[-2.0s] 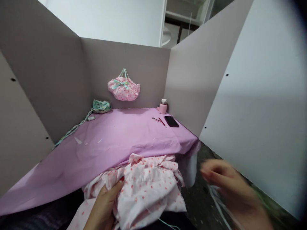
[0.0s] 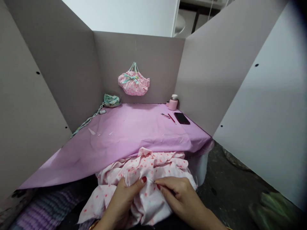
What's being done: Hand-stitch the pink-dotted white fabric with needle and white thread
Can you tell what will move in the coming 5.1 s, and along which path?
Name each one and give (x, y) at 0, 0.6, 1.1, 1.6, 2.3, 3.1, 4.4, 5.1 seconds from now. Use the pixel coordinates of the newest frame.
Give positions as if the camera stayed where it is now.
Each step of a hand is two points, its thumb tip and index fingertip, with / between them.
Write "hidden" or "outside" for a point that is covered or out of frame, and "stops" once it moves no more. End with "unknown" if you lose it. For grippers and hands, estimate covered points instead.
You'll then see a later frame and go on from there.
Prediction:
left hand: (148, 176)/(150, 171) (154, 181)/(155, 169) (150, 180)/(152, 179) unknown
right hand: (161, 188)/(150, 187) (160, 191)/(153, 165) (158, 189)/(159, 195) (159, 189)/(162, 197) (157, 188)/(159, 194) (157, 191)/(155, 191) (156, 188)/(160, 194) (157, 187)/(161, 193)

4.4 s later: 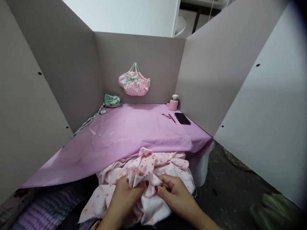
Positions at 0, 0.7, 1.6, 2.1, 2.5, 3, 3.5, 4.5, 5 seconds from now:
left hand: (148, 182)/(146, 184) (148, 182)/(147, 187) (151, 182)/(153, 175) (152, 186)/(154, 177) (155, 187)/(155, 178) (150, 182)/(150, 177) unknown
right hand: (157, 188)/(161, 194) (157, 187)/(162, 193) (154, 189)/(152, 192) (156, 191)/(152, 192) (155, 190)/(154, 193) (155, 188)/(154, 191) (153, 187)/(153, 193) (153, 189)/(151, 191) (154, 189)/(151, 192)

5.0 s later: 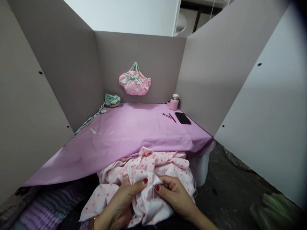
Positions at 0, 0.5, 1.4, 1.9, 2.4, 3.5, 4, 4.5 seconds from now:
needle with white thread: (154, 185) (154, 184) (148, 184) (209, 151) (173, 162) hidden hidden hidden
left hand: (152, 183)/(152, 174) (154, 183)/(154, 173) (153, 180)/(153, 168) (144, 173)/(143, 163) (143, 171)/(141, 162) (141, 171)/(138, 161) (140, 172)/(138, 161) (143, 174)/(142, 161)
right hand: (155, 188)/(151, 192) (156, 183)/(155, 181) (152, 185)/(144, 190) (216, 153)/(209, 159) (177, 166)/(174, 163) unknown

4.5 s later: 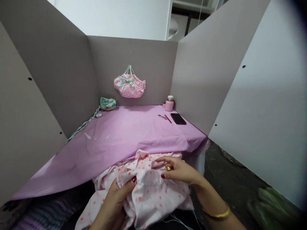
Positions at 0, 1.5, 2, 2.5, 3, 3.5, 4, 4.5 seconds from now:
pink-dotted white fabric: (141, 187) (145, 185) (146, 184) (146, 182) (146, 183) (146, 183) (142, 181) (142, 183)
needle with white thread: hidden (199, 165) (170, 161) (154, 176) (154, 179) (151, 181) (152, 187) (154, 190)
left hand: (139, 178)/(138, 164) (145, 176)/(145, 171) (144, 174)/(144, 166) (145, 178)/(145, 168) (144, 180)/(145, 170) (145, 180)/(145, 170) (147, 181)/(147, 174) (147, 185)/(147, 183)

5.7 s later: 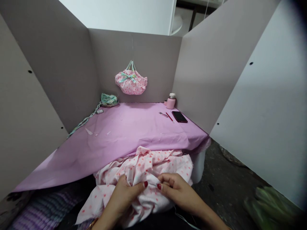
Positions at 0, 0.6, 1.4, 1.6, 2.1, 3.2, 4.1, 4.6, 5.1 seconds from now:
left hand: (148, 181)/(147, 179) (148, 182)/(145, 183) (153, 186)/(152, 174) (153, 185)/(153, 176) (150, 182)/(150, 177) (149, 182)/(146, 186) (153, 185)/(152, 177) (153, 188)/(154, 177) (151, 182)/(151, 177)

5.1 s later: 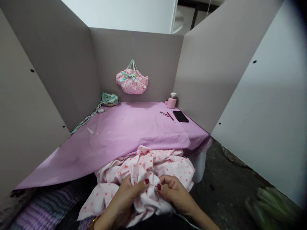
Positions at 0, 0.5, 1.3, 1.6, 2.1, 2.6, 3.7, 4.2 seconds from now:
left hand: (152, 181)/(152, 176) (151, 179)/(149, 175) (149, 179)/(147, 179) (151, 180)/(150, 176) (152, 183)/(150, 178) (152, 182)/(151, 178) (147, 182)/(144, 185) (148, 179)/(145, 182)

